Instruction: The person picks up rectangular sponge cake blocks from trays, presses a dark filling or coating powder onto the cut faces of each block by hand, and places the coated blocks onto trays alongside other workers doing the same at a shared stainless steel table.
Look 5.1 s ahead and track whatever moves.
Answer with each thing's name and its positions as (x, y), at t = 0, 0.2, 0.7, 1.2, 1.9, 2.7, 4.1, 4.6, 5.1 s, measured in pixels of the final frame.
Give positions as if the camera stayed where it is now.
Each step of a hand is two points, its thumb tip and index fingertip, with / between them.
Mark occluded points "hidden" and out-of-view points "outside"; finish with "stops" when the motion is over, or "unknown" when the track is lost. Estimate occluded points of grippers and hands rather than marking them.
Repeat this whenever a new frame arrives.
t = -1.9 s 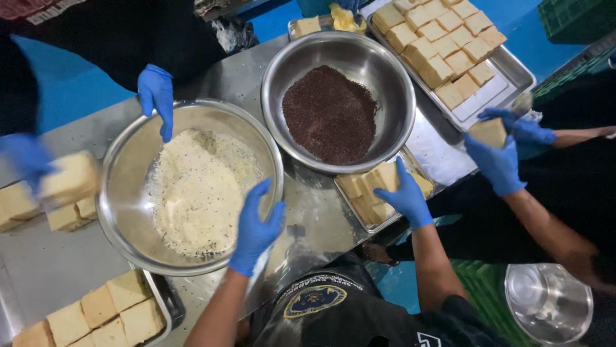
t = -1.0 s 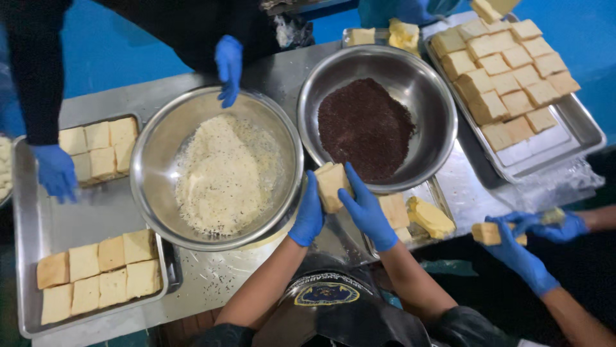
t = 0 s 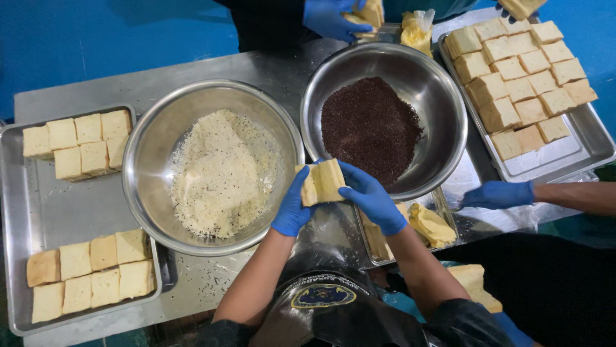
split sponge cake block: (321, 182) (319, 182) (319, 164) (355, 151) (357, 154) (334, 152) (219, 190) stops
left hand: (306, 167)/(320, 161) (298, 167)/(319, 163) (302, 152)/(310, 145) (350, 133)/(347, 134) (353, 133)/(356, 138) (319, 131)/(330, 135) (215, 165)/(226, 163) (207, 167)/(221, 164) (210, 167)/(222, 163)
right hand: (339, 190)/(336, 163) (350, 176)/(344, 157) (358, 182)/(352, 179) (380, 143)/(373, 140) (370, 142)/(366, 141) (382, 128)/(389, 111) (233, 175)/(234, 166) (233, 166)/(226, 165) (230, 169)/(221, 161)

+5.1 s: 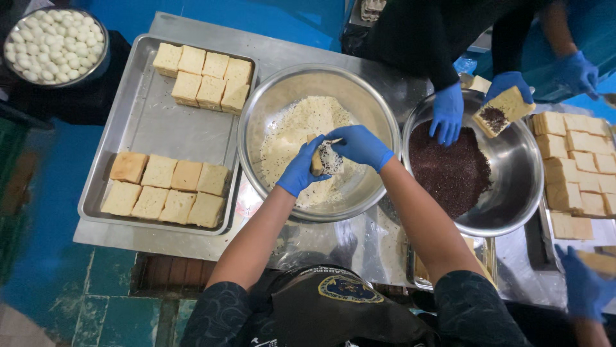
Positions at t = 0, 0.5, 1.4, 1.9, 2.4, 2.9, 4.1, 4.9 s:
split sponge cake block: (325, 157) (321, 157) (219, 142) (225, 145) (218, 152) stops
split sponge cake block: (459, 250) (459, 250) (459, 250) (459, 250) (459, 250) (455, 244) (413, 187) (449, 177)
left hand: (319, 138)/(321, 140) (333, 143)/(321, 141) (232, 146)/(208, 134) (241, 152)/(211, 130) (227, 141)/(217, 141) (319, 162)/(325, 143) (396, 171)/(409, 169) (445, 159)/(444, 158)
right hand: (335, 146)/(329, 137) (341, 161)/(334, 151) (347, 165)/(340, 154) (364, 175)/(357, 164) (424, 197)/(422, 183) (431, 249)/(472, 237) (446, 192)/(455, 174) (485, 180)/(478, 177)

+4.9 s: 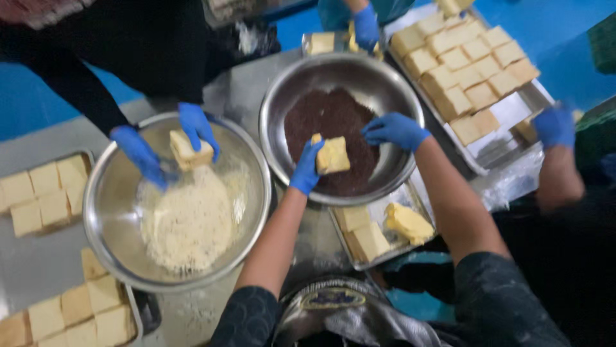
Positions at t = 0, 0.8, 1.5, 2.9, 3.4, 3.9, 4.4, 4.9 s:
split sponge cake block: (331, 155) (332, 157) (333, 157) (150, 263) (185, 231) (199, 220) stops
left hand: (320, 139)/(322, 135) (323, 142)/(326, 139) (323, 139)/(328, 137) (122, 272)/(134, 249) (187, 228)/(174, 211) (181, 201)/(193, 194) stops
right hand: (366, 139)/(360, 137) (348, 150)/(344, 151) (337, 148)/(334, 145) (219, 222)/(221, 206) (222, 196)/(222, 183) (209, 208)/(202, 204) (207, 200)/(201, 199) (212, 204)/(204, 203)

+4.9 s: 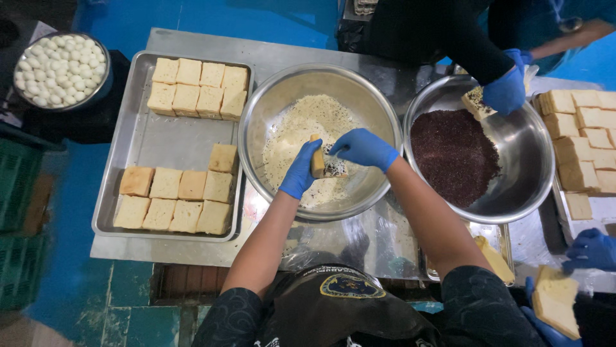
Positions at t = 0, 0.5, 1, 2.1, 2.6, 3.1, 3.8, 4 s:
split sponge cake block: (326, 160) (329, 159) (277, 142) (197, 153) stops
split sponge cake block: hidden (459, 255) (459, 255) (459, 255) (455, 251) (497, 250) (436, 210) (429, 199)
left hand: (317, 141)/(320, 141) (339, 152)/(321, 139) (292, 145)/(267, 118) (210, 152)/(194, 129) (287, 141)/(280, 121) (448, 245)/(448, 224) (427, 201)/(424, 187) (414, 189)/(413, 179)
right hand: (342, 156)/(334, 152) (345, 166)/(338, 158) (334, 160)/(325, 152) (401, 184)/(395, 173) (435, 253)/(479, 241) (466, 255)/(515, 244) (439, 236)/(461, 209) (441, 213)/(441, 191)

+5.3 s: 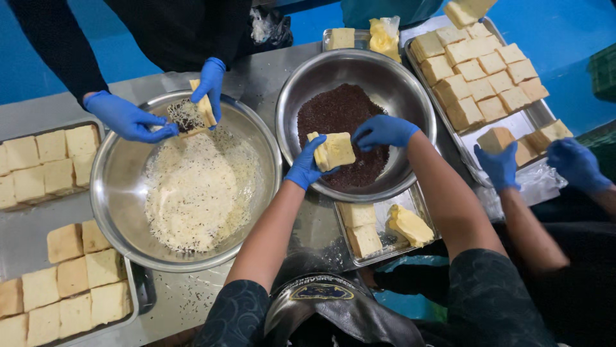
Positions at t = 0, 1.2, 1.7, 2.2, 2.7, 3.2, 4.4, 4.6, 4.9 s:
split sponge cake block: (332, 150) (330, 151) (208, 164) (161, 201) (209, 190) (208, 195) (64, 257) (19, 254) (39, 242)
left hand: (321, 136)/(327, 134) (319, 134)/(331, 136) (184, 161)/(195, 148) (140, 200)/(147, 187) (195, 176)/(211, 170) (195, 179)/(207, 173) (77, 244)/(49, 238) (47, 241)/outside (69, 235)/(14, 227)
right hand: (361, 144)/(355, 143) (350, 145)/(344, 144) (267, 190)/(261, 174) (247, 210)/(243, 189) (229, 174)/(229, 162) (214, 177)/(214, 171) (200, 217)/(192, 205) (227, 210)/(222, 198) (243, 210)/(239, 197)

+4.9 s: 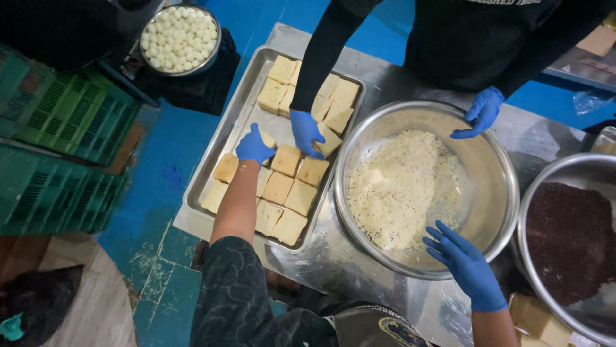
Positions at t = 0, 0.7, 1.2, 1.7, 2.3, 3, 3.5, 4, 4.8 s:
split sponge cake block: (265, 143) (262, 151) (266, 152) (271, 154) stops
split sponge cake block: hidden hidden outside (540, 341) (577, 312) (518, 249) (550, 245) stops
left hand: (278, 150)/(254, 120) (274, 151)/(267, 123) (307, 148)/(303, 137) (495, 285)/(503, 260) (546, 292)/(541, 270) (503, 235)/(507, 223) (554, 230)/(535, 217) (557, 232)/(542, 223) (557, 228)/(542, 226)
right hand: (447, 242)/(438, 224) (462, 254)/(454, 237) outside (518, 342)/(559, 340) outside (504, 267)/(504, 257) (599, 261)/(587, 253) (583, 255)/(573, 251) (567, 252)/(559, 245)

